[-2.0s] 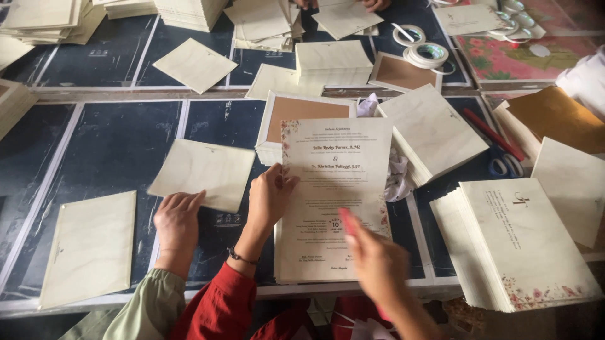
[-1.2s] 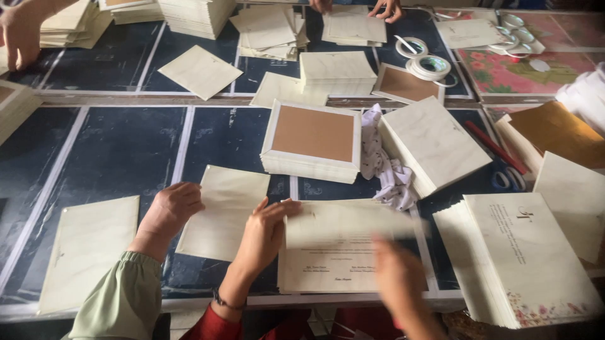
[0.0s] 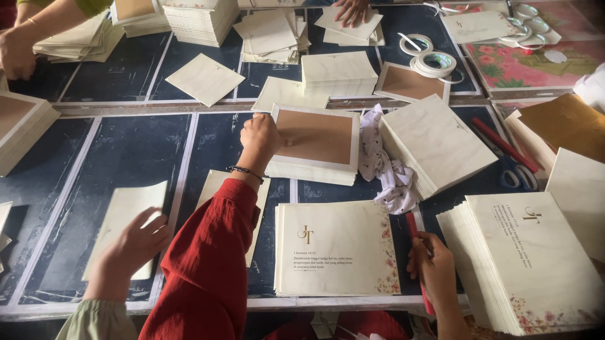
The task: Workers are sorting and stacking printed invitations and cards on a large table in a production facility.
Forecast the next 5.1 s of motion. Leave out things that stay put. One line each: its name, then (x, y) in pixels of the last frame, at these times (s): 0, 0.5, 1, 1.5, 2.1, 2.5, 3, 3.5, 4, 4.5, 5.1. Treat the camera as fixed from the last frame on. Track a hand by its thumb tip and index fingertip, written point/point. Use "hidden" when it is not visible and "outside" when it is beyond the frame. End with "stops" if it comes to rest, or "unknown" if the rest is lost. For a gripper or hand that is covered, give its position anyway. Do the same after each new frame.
red stick tool: (420, 263) (421, 259) (431, 275) (415, 269) (371, 327) (441, 276) (426, 263) (421, 261) (421, 262) (408, 262) (387, 268)
brown board with white border: (315, 136) (318, 130) (340, 244) (334, 245) (292, 263) hidden hidden hidden hidden hidden hidden
floral folded invitation card: (236, 215) (236, 215) (236, 215) (233, 215) (295, 249) (358, 243) (347, 245) (343, 246) (341, 246) (327, 250) (325, 255)
left hand: (295, 145)/(265, 123) (285, 127)/(267, 125) (273, 249)/(263, 245) (207, 243)/(189, 233) (242, 329)/(249, 282) (280, 269)/(273, 275) (284, 268)/(281, 271) (284, 267)/(281, 270) (283, 269)/(277, 271) (277, 272)/(275, 276) (276, 277)/(268, 279)
right hand: (415, 240)/(410, 239) (418, 238)/(412, 239) (412, 258)/(411, 246) (392, 272)/(403, 269) (355, 295)/(351, 278) (408, 266)/(415, 274) (397, 253)/(404, 234) (393, 253)/(399, 233) (393, 256)/(400, 237) (382, 257)/(387, 248) (384, 267)/(375, 238)

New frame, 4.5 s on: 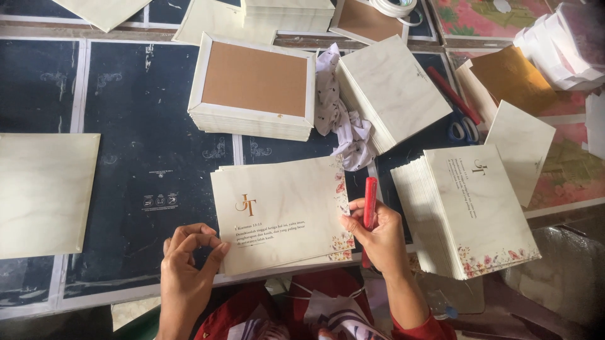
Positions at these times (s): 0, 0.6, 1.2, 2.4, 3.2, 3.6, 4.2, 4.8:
red stick tool: (369, 221) (350, 226) (352, 221) (365, 252) (356, 254) (384, 253) (374, 255) (375, 233)
floral folded invitation card: (282, 213) (279, 219) (285, 215) (290, 212) (288, 212) (292, 207) (288, 207) (291, 175)
left hand: (226, 245)/(224, 249) (224, 249)/(216, 253) (225, 245)/(220, 216) (246, 273)/(233, 235) (249, 268)/(223, 227) (254, 271)/(233, 231) (280, 262)/(251, 220) (236, 143)/(213, 124)
right hand: (342, 218)/(347, 208) (343, 227)/(335, 198) (343, 219)/(330, 202) (347, 246)/(354, 225) (341, 249)/(350, 228) (355, 244)/(356, 234) (350, 248)/(356, 228) (365, 228)/(368, 205)

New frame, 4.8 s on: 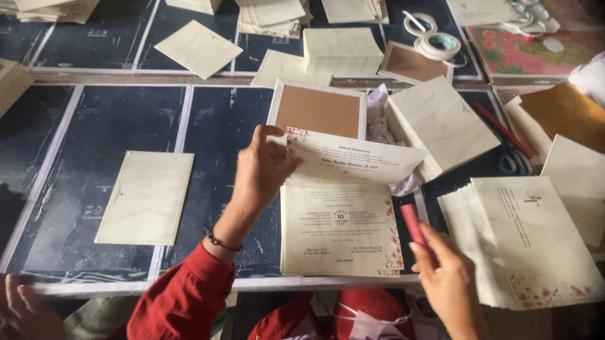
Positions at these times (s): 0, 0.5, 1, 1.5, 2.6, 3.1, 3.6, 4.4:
red stick tool: (421, 247) (384, 222) (393, 218) (401, 231) (424, 225) stops
floral folded invitation card: (342, 194) (344, 188) (353, 203) (340, 228) (334, 228) (340, 231) hidden hidden
stack of floral invitations: (340, 234) (340, 234) (340, 234) (340, 234) (341, 232) (342, 233) (358, 230) (353, 238)
left hand: (300, 163)/(285, 148) (297, 176)/(292, 174) (293, 179)/(285, 189) (282, 233)/(310, 216) (309, 219)/(306, 223) (319, 216)/(310, 208) (326, 252)/(302, 184) (324, 259)/(300, 202)
right hand: (411, 246)/(413, 225) (373, 217)/(369, 192) (382, 214)/(380, 188) (393, 213)/(390, 191) (412, 217)/(416, 211) (383, 229)/(395, 214) (397, 272)/(421, 208) (368, 268)/(382, 246)

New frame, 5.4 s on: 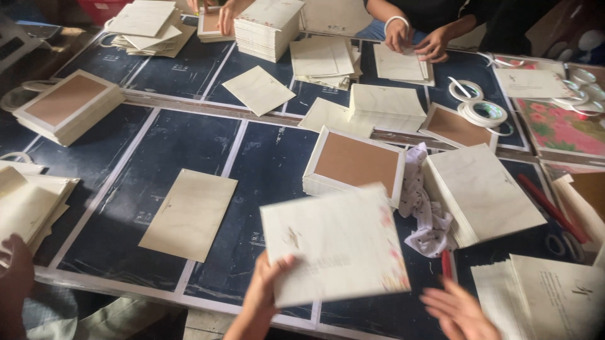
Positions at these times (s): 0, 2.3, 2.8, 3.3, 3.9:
stack of floral invitations: (333, 246) (509, 276) (287, 113) (195, 53) outside
left hand: (291, 258)/(298, 241) (445, 280)/(465, 241) (247, 153)/(263, 132) (177, 68)/(186, 68) (260, 49)/(260, 49)

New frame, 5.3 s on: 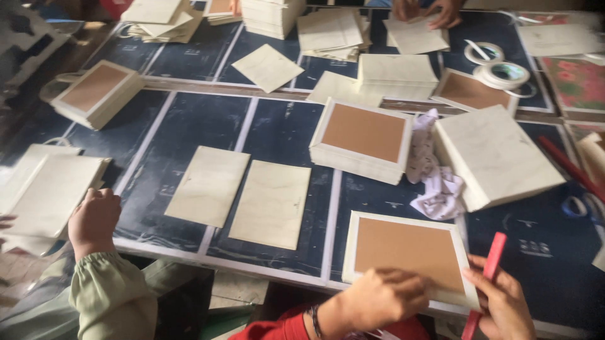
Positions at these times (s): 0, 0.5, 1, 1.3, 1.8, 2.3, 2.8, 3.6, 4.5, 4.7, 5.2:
red stick tool: (484, 285) (454, 286) (426, 270) (436, 277) (455, 289) (429, 285) (427, 284) (429, 273) (410, 273) (416, 277) (420, 288)
brown board with white border: (409, 257) (389, 268) (362, 254) (324, 227) (324, 227) hidden hidden hidden hidden hidden hidden
floral folded invitation card: (270, 203) (273, 202) (273, 187) (369, 214) (381, 252) (362, 253) stops
left hand: (422, 297)/(425, 296) (255, 237)/(234, 223) (248, 235)/(231, 239) (352, 267)/(334, 262) (325, 261)/(315, 258) (319, 265)/(312, 266) (319, 266)/(311, 264) (315, 266)/(308, 268) (306, 276)/(298, 275) (311, 271)/(298, 265) (321, 279)/(320, 262)
right hand: (466, 273)/(464, 259) (430, 285)/(445, 271) (405, 263)/(426, 274) (398, 280)/(390, 265) (435, 285)/(443, 300) (417, 282)/(427, 260) (416, 281)/(425, 259) (408, 279)/(414, 263) (404, 287)/(402, 260) (409, 287)/(406, 261) (407, 293)/(412, 285)

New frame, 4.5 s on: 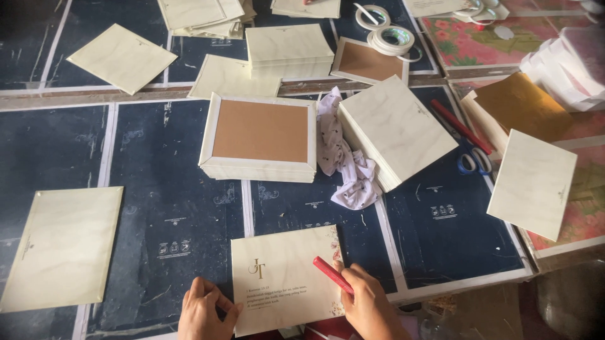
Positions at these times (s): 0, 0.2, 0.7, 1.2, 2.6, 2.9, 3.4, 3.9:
red stick tool: (344, 283) (352, 285) (360, 291) (367, 296) (371, 304) (384, 307) (250, 286) (315, 287)
floral folded invitation card: (288, 278) (292, 276) (294, 271) (292, 272) (294, 273) (297, 271) (294, 246) (294, 272)
left hand: (238, 309)/(228, 311) (241, 306)/(222, 307) (251, 322)/(247, 298) (253, 330)/(238, 299) (243, 307)/(247, 300) (248, 308)/(250, 313) (230, 212)/(227, 218) (238, 270)/(239, 278)
right hand: (342, 291)/(335, 262) (347, 289)/(338, 262) (346, 297)/(349, 285) (350, 298)/(347, 286) (352, 302)/(349, 292) (379, 286)/(368, 274) (256, 292)/(238, 266) (312, 279)/(303, 256)

